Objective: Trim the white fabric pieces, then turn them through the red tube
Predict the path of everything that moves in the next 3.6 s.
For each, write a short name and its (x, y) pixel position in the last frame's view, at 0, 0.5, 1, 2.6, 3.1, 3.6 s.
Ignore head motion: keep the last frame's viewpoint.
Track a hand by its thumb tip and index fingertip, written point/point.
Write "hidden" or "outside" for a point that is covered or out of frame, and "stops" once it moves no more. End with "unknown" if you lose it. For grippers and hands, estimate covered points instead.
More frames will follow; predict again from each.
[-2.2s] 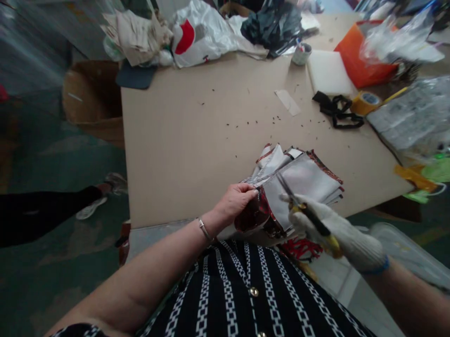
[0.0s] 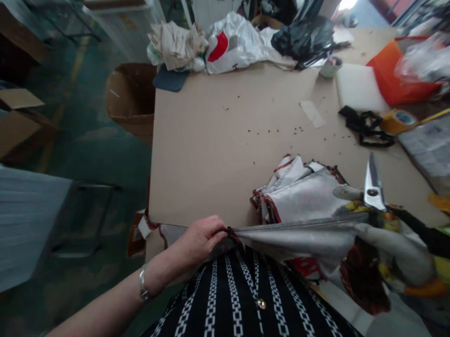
yellow and black scissors: (380, 211) (416, 180) (311, 244) (326, 221) (324, 232) (322, 241)
white fabric piece with red trim: (309, 241) (323, 210) (327, 206) (310, 198) (310, 198) hidden
white fabric piece with red trim: (183, 240) (263, 228) (266, 229) (277, 243) (397, 233) (329, 203)
white fabric piece with red trim: hidden (168, 228) (168, 228) (163, 228) (234, 263) (260, 235)
left hand: (226, 235)/(229, 239) (279, 206)/(280, 211) (279, 208)/(278, 212) (222, 241)/(216, 247) (275, 246)/(268, 260) (283, 207)/(282, 212)
right hand: (354, 221)/(345, 192) (380, 185)/(382, 170) (299, 246)/(286, 243) (300, 235)/(300, 203) unknown

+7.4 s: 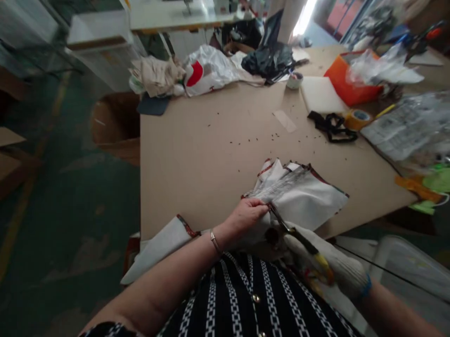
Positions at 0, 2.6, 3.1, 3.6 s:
yellow and black scissors: (295, 235) hidden hidden (323, 245)

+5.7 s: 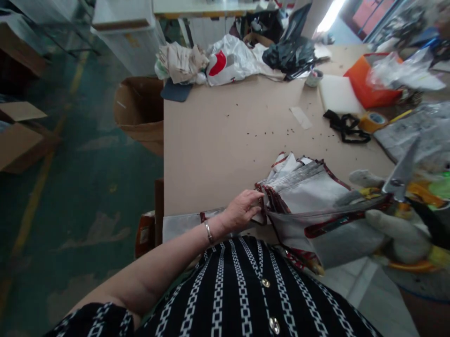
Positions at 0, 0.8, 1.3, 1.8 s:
yellow and black scissors: hidden (392, 174) (312, 224) (305, 218)
white fabric piece with red trim: (330, 232) (315, 189) (320, 185) (320, 185)
left hand: (259, 210)/(264, 201) (283, 193)/(285, 198) (284, 196)/(284, 199) (284, 199)/(286, 202)

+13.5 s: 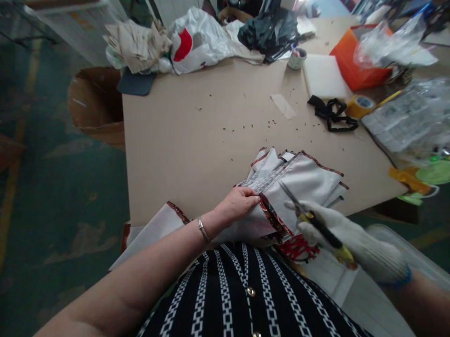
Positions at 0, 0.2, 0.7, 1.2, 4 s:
yellow and black scissors: (311, 219) (297, 235) (293, 231) (287, 225) (298, 242)
white fabric piece with red trim: (252, 226) (251, 226) (250, 226) (251, 226) (315, 201)
white fabric piece with red trim: (153, 232) (153, 232) (153, 232) (153, 232) (251, 226)
right hand: (297, 227)/(288, 206) (283, 243)/(270, 226) (281, 243)/(270, 229) (273, 232)/(265, 221) (279, 247)/(272, 242)

